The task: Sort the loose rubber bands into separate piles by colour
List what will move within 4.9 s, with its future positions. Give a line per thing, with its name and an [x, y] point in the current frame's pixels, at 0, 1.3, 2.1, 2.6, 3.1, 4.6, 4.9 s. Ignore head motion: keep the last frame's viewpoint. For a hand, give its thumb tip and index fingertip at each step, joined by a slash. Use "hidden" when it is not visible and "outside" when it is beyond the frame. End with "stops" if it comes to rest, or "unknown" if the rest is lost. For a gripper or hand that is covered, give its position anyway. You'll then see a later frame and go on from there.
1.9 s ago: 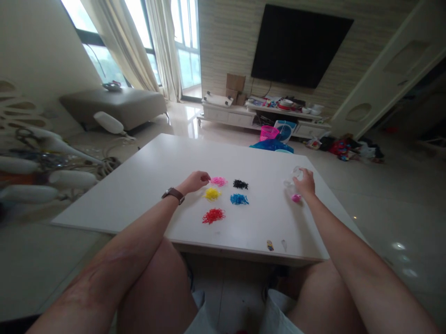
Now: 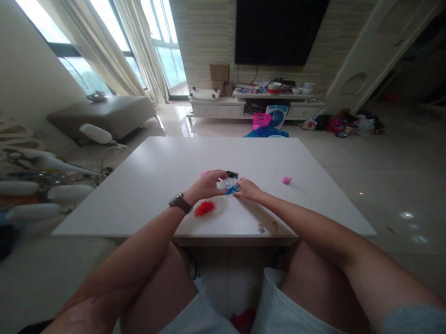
small clear plastic bottle: [226, 185] [226, 184] [228, 184] [225, 184] [222, 179] [219, 177] [218, 177]
left hand: [228, 190]/[228, 183] [226, 190]/[227, 184] [230, 189]/[227, 185] [226, 189]/[225, 183] [222, 185]/[221, 180] [223, 176]/[217, 172] [222, 178]/[218, 172]
right hand: [234, 195]/[237, 190] [240, 182]/[238, 184] [240, 177]/[238, 178] [238, 191]/[236, 188] [241, 183]/[240, 184] [231, 193]/[227, 190] [232, 189]/[230, 191]

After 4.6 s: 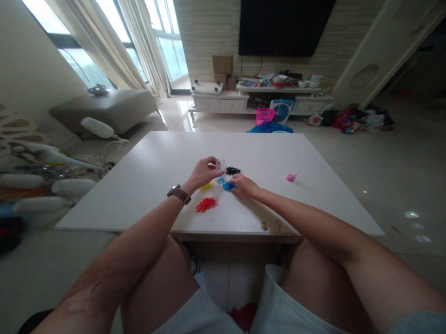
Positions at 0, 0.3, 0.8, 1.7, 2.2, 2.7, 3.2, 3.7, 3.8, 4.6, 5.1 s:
small clear plastic bottle: [221, 173] [220, 173] [219, 176] [224, 178] [233, 173] [247, 170] [248, 170] [248, 173] [249, 173] [250, 180] [249, 181]
blue rubber bands: [228, 186] [227, 186] [228, 187] [228, 187] [228, 187] [228, 187] [228, 187] [229, 186] [229, 185] [238, 178] [241, 180]
left hand: [225, 172]/[219, 168] [223, 174]/[220, 168] [220, 181]/[223, 175] [227, 182]/[227, 176] [226, 178]/[226, 168] [219, 178]/[222, 178] [225, 181]/[227, 182] [225, 184]/[226, 184] [225, 183]/[225, 183] [234, 180]/[237, 181] [237, 181]/[239, 180]
right hand: [233, 190]/[228, 186] [233, 185]/[232, 188] [235, 175]/[234, 174] [233, 174]/[230, 175] [234, 171]/[237, 166] [246, 170]/[248, 164] [247, 171]/[248, 164] [247, 173]/[248, 167] [247, 173]/[249, 168] [248, 182]/[243, 177] [243, 185]/[240, 179]

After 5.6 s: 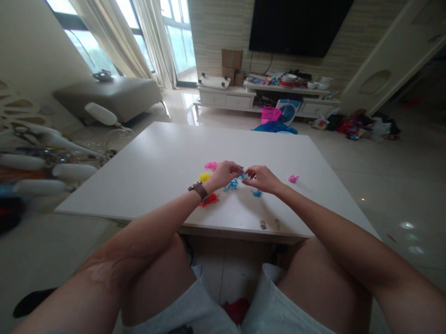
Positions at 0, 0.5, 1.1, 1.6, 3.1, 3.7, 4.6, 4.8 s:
small clear plastic bottle: [252, 186] [251, 186] [244, 177] [247, 177] [249, 177] [255, 182] [250, 180] [250, 181]
blue rubber bands: [243, 176] [243, 177] [229, 184] [231, 184] [236, 185] [237, 175] [241, 178] [241, 176]
left hand: [239, 174]/[243, 174] [239, 173]/[243, 174] [229, 166]/[231, 165] [230, 182]/[234, 177] [234, 187]/[237, 189] [234, 176]/[237, 177] [240, 181]/[241, 177] [241, 180]/[241, 176]
right hand: [244, 181]/[244, 178] [243, 180]/[244, 177] [245, 174]/[249, 169] [247, 174]/[249, 169] [248, 176]/[248, 172] [251, 178]/[250, 174] [245, 184]/[243, 179] [245, 184]/[243, 178]

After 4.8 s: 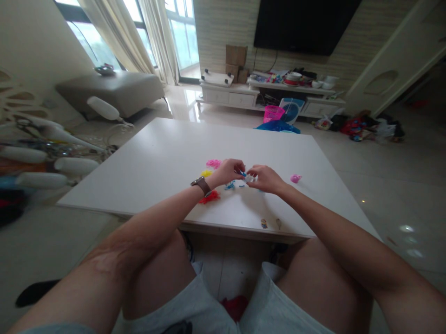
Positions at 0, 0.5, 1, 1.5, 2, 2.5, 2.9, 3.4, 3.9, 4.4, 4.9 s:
blue rubber bands: [244, 174] [247, 177] [229, 183] [230, 183] [229, 185] [230, 186] [233, 186] [240, 174] [244, 178] [247, 178] [233, 185]
left hand: [243, 178]/[244, 174] [244, 175]/[246, 174] [233, 170]/[235, 169] [228, 190]/[232, 179] [224, 186]/[232, 178] [227, 186]/[230, 183] [229, 184]/[229, 184] [236, 177]/[234, 177] [238, 180]/[240, 180] [243, 179]/[244, 175] [242, 164]/[243, 163]
right hand: [247, 183]/[245, 177] [248, 181]/[246, 176] [249, 173]/[252, 169] [250, 173]/[252, 169] [250, 174]/[253, 170] [250, 176]/[252, 171] [250, 176]/[252, 171] [253, 181]/[250, 174] [248, 185]/[244, 178] [247, 183]/[245, 177] [247, 176]/[248, 171]

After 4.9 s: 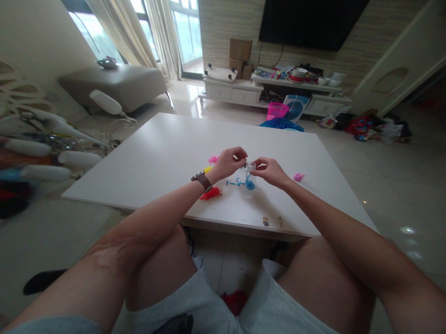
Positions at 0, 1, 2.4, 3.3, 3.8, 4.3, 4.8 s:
small clear plastic bottle: [250, 177] [252, 174] [252, 175] [252, 176] [259, 177] [256, 177] [254, 177]
blue rubber bands: [236, 183] [236, 183] [235, 182] [236, 182] [240, 176] [250, 175] [241, 183]
left hand: [245, 161]/[246, 160] [226, 180]/[228, 181] [224, 189]/[226, 190] [228, 183]/[231, 182] [234, 176]/[237, 177] [244, 178]/[246, 180] [234, 181]/[237, 176]
right hand: [250, 173]/[251, 168] [253, 170]/[256, 165] [252, 171]/[255, 167] [252, 172]/[255, 167] [256, 178]/[253, 172] [252, 182]/[249, 176] [252, 172]/[253, 167]

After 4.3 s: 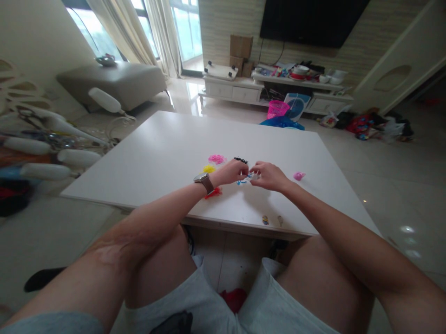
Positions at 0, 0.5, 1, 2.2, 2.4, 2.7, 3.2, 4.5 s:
small clear plastic bottle: [256, 176] [254, 176] [253, 173] [256, 171] [256, 171] [259, 171] [257, 174] [246, 172]
blue rubber bands: [250, 174] [241, 182] [240, 182] [243, 181] [244, 178] [244, 168] [251, 171] [242, 177]
left hand: [243, 177]/[246, 178] [234, 180]/[236, 175] [238, 184]/[240, 180] [240, 182]/[241, 184] [241, 179]/[241, 182] [240, 170]/[242, 174] [248, 171]/[250, 173] [247, 162]/[253, 158]
right hand: [252, 181]/[249, 175] [252, 171]/[253, 166] [253, 170]/[255, 165] [256, 168]/[256, 163] [256, 168]/[256, 163] [258, 169]/[256, 164] [255, 177]/[252, 173] [251, 167]/[256, 162]

